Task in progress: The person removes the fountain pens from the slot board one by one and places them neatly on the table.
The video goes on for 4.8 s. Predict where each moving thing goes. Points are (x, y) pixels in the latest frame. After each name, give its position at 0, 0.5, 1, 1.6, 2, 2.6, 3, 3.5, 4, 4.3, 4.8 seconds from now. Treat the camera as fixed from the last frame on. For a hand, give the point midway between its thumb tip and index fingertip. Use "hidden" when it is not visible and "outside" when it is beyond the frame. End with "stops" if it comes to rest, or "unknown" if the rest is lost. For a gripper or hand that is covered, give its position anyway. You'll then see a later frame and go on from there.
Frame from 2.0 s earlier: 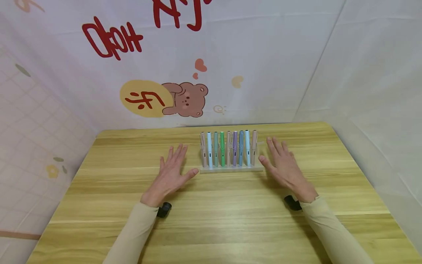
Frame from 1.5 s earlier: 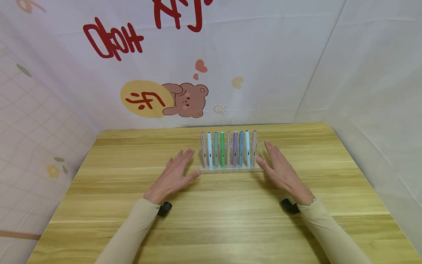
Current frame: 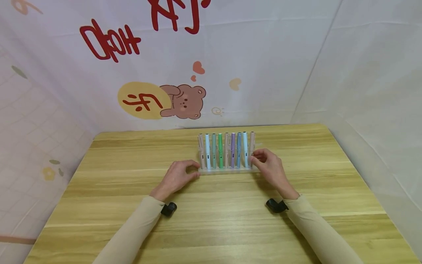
dusty pink fountain pen: (251, 149) (252, 149) (258, 144) (273, 144) (273, 148) (270, 156) (267, 159) (268, 158) (269, 159) (270, 159) (269, 156)
right hand: (252, 157) (253, 156) (258, 150) (273, 151) (273, 154) (270, 161) (266, 164) (266, 165) (266, 165) (267, 164) (270, 163)

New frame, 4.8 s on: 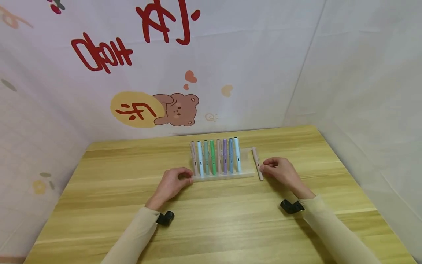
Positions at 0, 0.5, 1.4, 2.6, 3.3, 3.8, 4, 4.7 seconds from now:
light blue fountain pen: (237, 155) (237, 155) (237, 155) (237, 155) (239, 153) (242, 151) (243, 151) (249, 150)
right hand: (263, 167) (260, 159) (243, 161) (239, 161) (240, 157) (242, 156) (244, 155) (250, 153)

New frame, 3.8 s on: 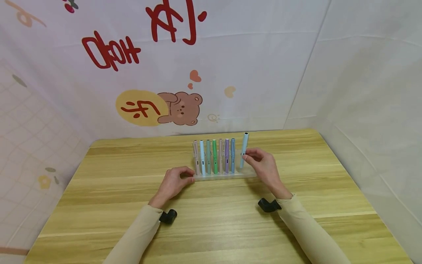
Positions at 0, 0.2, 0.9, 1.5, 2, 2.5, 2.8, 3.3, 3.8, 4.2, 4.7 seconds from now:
light blue fountain pen: (244, 150) (245, 151) (251, 149) (260, 149) (265, 151) (269, 153) (270, 153) (270, 155) (267, 160) (266, 163) (263, 165)
right hand: (244, 155) (246, 155) (252, 153) (262, 154) (267, 155) (271, 157) (274, 157) (274, 159) (272, 162) (270, 164) (267, 167)

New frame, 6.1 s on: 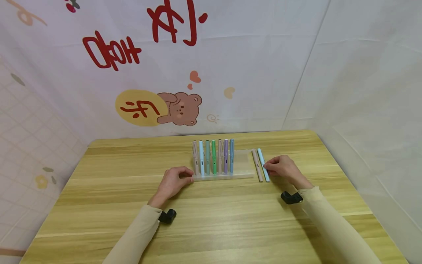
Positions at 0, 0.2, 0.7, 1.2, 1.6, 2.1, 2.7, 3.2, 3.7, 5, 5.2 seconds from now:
steel blue fountain pen: (232, 156) (232, 156) (232, 156) (232, 156) (232, 156) (232, 156) (232, 156) (232, 156) (232, 155) (241, 151) (244, 152)
right hand: (266, 167) (270, 165) (270, 158) (257, 158) (247, 160) (238, 160) (232, 161) (232, 161) (233, 160) (241, 156) (244, 156)

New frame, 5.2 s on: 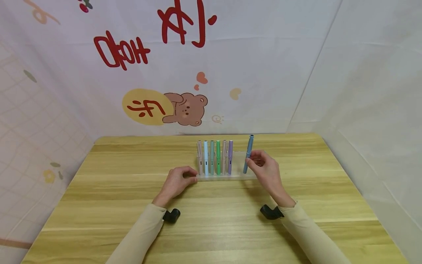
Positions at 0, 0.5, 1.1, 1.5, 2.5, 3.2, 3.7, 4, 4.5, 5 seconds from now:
steel blue fountain pen: (248, 154) (259, 154) (272, 154) (277, 154) (278, 161) (275, 165) (276, 167) (278, 167) stops
right hand: (248, 158) (257, 157) (272, 157) (278, 157) (279, 161) (275, 166) stops

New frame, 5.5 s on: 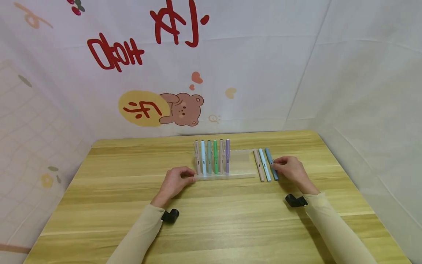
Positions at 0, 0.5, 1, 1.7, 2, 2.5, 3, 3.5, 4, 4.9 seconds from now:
right hand: (274, 165) (276, 159) (266, 156) (245, 158) (239, 159) (232, 159) (228, 161) (227, 162) (228, 160) (231, 155)

